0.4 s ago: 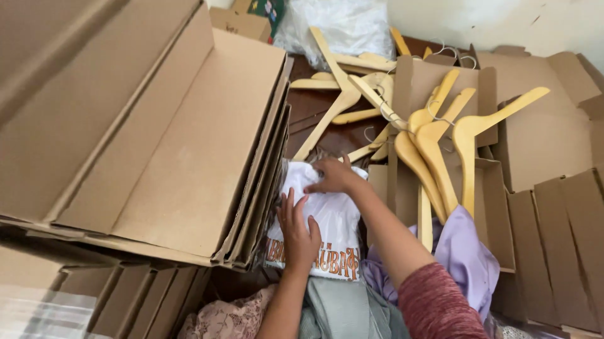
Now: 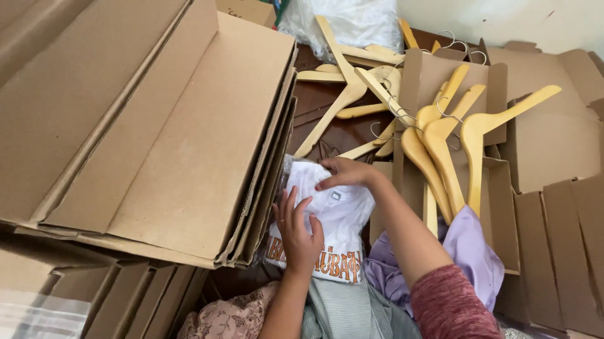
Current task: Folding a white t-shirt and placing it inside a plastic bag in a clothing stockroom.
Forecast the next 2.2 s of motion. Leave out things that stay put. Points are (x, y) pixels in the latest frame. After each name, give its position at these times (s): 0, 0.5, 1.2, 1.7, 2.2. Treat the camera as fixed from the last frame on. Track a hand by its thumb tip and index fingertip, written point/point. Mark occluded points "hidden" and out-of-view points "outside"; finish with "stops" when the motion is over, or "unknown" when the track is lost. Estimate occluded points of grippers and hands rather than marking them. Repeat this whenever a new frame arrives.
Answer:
folded white printed t-shirt in clear plastic bag: (321, 222) (319, 223) (316, 219) (316, 203) (341, 242)
left hand: (311, 215)/(308, 197) (325, 236)/(303, 208) (318, 230)/(298, 201) (319, 247)/(293, 217) (367, 334)/(360, 296)
right hand: (319, 191)/(320, 179) (301, 164)/(321, 167) (315, 273)/(323, 233) (318, 251)/(321, 215) outside

